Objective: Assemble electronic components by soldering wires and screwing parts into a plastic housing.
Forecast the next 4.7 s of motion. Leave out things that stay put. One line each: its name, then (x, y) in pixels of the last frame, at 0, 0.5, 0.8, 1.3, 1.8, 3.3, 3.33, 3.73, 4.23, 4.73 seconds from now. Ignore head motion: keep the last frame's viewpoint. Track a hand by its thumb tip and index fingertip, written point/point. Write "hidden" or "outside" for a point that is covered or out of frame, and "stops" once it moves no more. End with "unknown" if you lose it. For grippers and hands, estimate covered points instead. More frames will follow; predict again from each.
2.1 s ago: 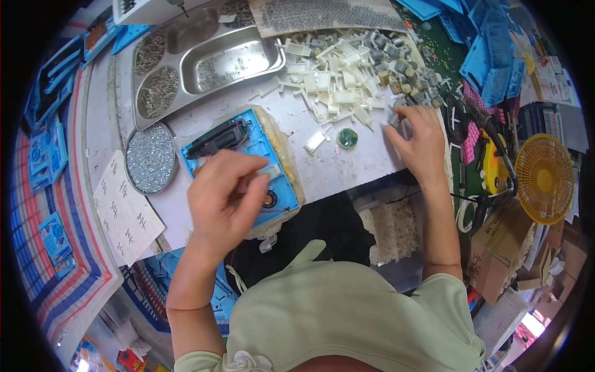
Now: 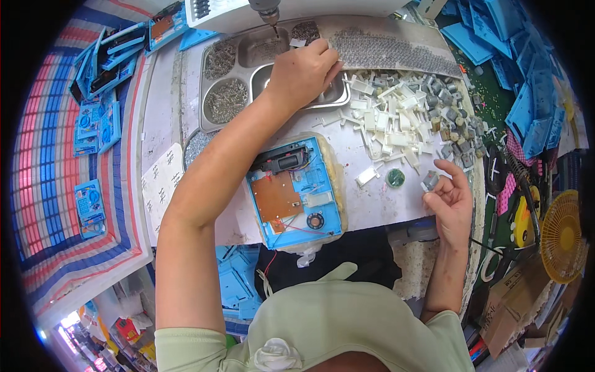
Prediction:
small silver motor: (430, 180) (429, 191) (427, 191) (423, 182) (404, 175) (343, 233) (342, 233) (340, 233) (338, 230) (369, 158)
left hand: (339, 64)/(330, 64) (344, 47)/(330, 56) (338, 61)/(332, 56) (325, 67)/(314, 70) (319, 222)/(320, 212) (324, 238)/(322, 225) (324, 238)/(322, 225) (324, 236)/(317, 222) (323, 234)/(320, 224) (310, 179)/(310, 169)
right hand: (424, 196)/(433, 168) (423, 207)/(430, 176) (421, 205)/(429, 176) (420, 195)/(423, 170) (409, 183)/(400, 163) (344, 236)/(336, 222) (343, 237)/(335, 225) (342, 238)/(337, 226) (346, 235)/(340, 224) (368, 172)/(367, 152)

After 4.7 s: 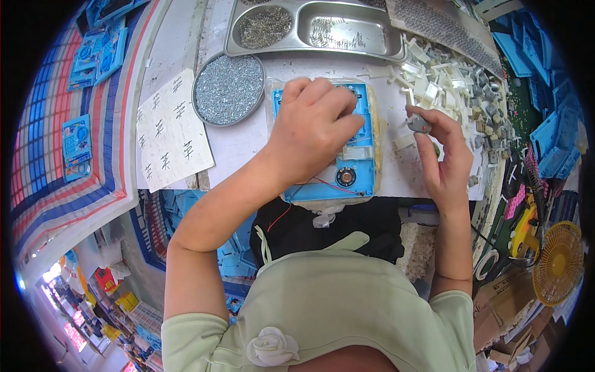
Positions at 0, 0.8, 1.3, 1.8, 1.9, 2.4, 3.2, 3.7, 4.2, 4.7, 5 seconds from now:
small silver motor: (417, 124) (368, 129) (367, 128) hidden hidden hidden hidden (358, 129) stops
blue and yellow wires: hidden (317, 131) (318, 130) (319, 131) (320, 131) (324, 130) (341, 119) (337, 115) (345, 113) (343, 122) hidden
left hand: (348, 129)/(354, 119) (314, 167)/(319, 153) (315, 168)/(321, 154) (305, 165)/(305, 150) (299, 161)/(291, 144) (312, 137)/(313, 124) (326, 127)/(329, 114) (283, 113)/(275, 99) (333, 121)/(340, 110) (338, 125)/(340, 116) (341, 134)/(346, 126)
right hand: (412, 138)/(418, 117) (373, 133)/(370, 118) (379, 128)/(372, 114) (337, 125)/(329, 115) (340, 123)/(332, 115) (340, 127)/(333, 116) (351, 124)/(357, 117) (353, 118)/(361, 113) (350, 119)/(356, 110) (474, 155)/(485, 141) (539, 208)/(535, 199)

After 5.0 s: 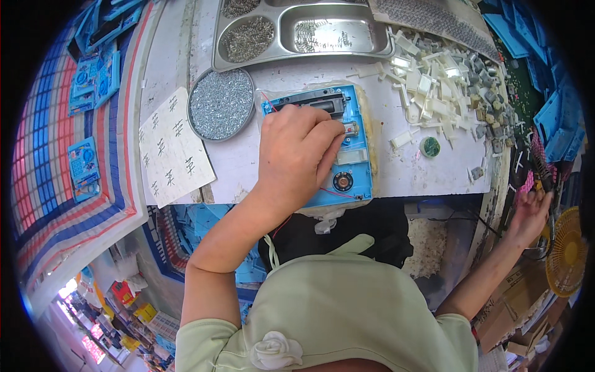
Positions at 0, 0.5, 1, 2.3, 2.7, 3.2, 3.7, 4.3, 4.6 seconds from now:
black soldering iron: (542, 177) (517, 235) (433, 176) (421, 177) (429, 179) (431, 181) (419, 184) (415, 184) (419, 186)
right hand: (548, 194)/(544, 184) (521, 235)/(523, 222) (408, 175)/(430, 159) (396, 176)/(417, 167) (405, 179)/(427, 169) (405, 181)/(428, 172) (392, 184)/(415, 175) (388, 185)/(410, 175) (394, 187)/(416, 178)

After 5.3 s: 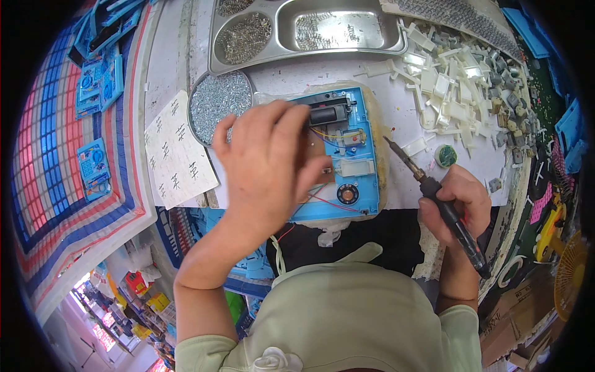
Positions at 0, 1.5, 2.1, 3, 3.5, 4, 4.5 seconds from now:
black soldering iron: (443, 205) (351, 115) (412, 174) (391, 186) (399, 185) (393, 179) (393, 176)
left hand: (315, 158)/(308, 130) (314, 142)/(312, 135) (314, 139)/(307, 134) (310, 136)/(303, 134) (312, 137)/(304, 136) stops
right hand: (417, 200)/(441, 190) (334, 130)/(328, 91) (391, 179)/(408, 153) (372, 185)/(380, 171) (383, 185)/(391, 170) (378, 178)/(381, 163) (378, 175)/(382, 160)

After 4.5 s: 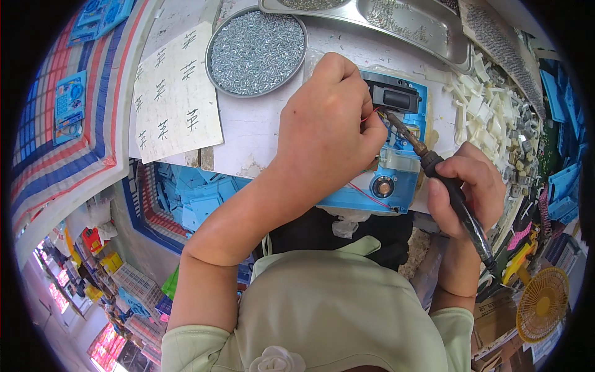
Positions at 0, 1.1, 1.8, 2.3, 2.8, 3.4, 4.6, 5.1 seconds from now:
black soldering iron: (446, 183) (481, 215) (495, 227) (472, 238) (463, 227) (463, 223) (476, 231) (466, 229)
left hand: (366, 115)/(358, 112) (368, 117)/(360, 110) (388, 158)/(394, 153) (365, 173)/(380, 167) (365, 172)/(378, 166) (366, 174)/(377, 165) (369, 171)/(384, 167) (369, 172)/(382, 168)
right hand: (428, 177)/(443, 165) (460, 208)/(478, 197) (468, 212)/(486, 202) (445, 233)/(455, 217) (439, 224)/(446, 209) (438, 221)/(444, 202) (454, 232)/(463, 210) (441, 226)/(450, 211)

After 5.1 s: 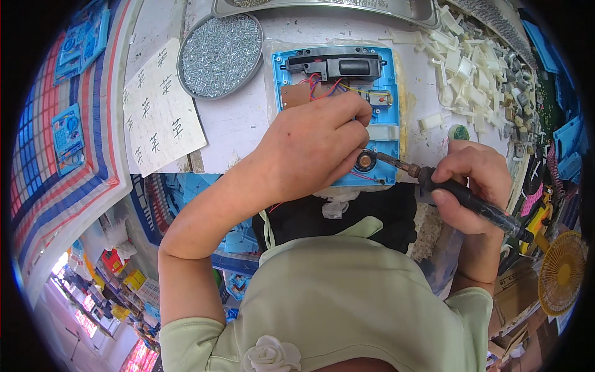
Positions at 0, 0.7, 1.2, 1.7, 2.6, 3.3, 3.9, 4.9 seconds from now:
black soldering iron: (446, 189) (452, 187) (526, 220) (558, 233) (567, 195) stops
left hand: (349, 149)/(359, 141) (350, 148)/(360, 140) (331, 149)/(343, 138) (330, 142)/(343, 132) (359, 121)/(372, 105) (362, 122)/(373, 106) (356, 121)/(368, 104) (364, 82)/(374, 60)
right hand: (434, 195)/(440, 176) (438, 192)/(443, 169) (520, 226)/(527, 210) (559, 207)/(559, 204) (391, 101)/(405, 104) (390, 96)/(406, 107) (381, 103)/(395, 109) unknown

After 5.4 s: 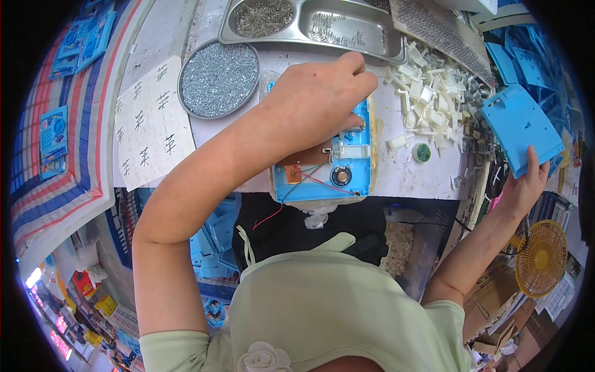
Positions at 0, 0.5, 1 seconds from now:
blue plastic cover: (522, 128) (508, 115) (507, 126)
left hand: (353, 117)/(359, 93) (352, 119)/(356, 95) (341, 124)/(352, 100)
right hand: (532, 146)/(538, 138) (518, 145)/(526, 131) (520, 174)/(533, 150)

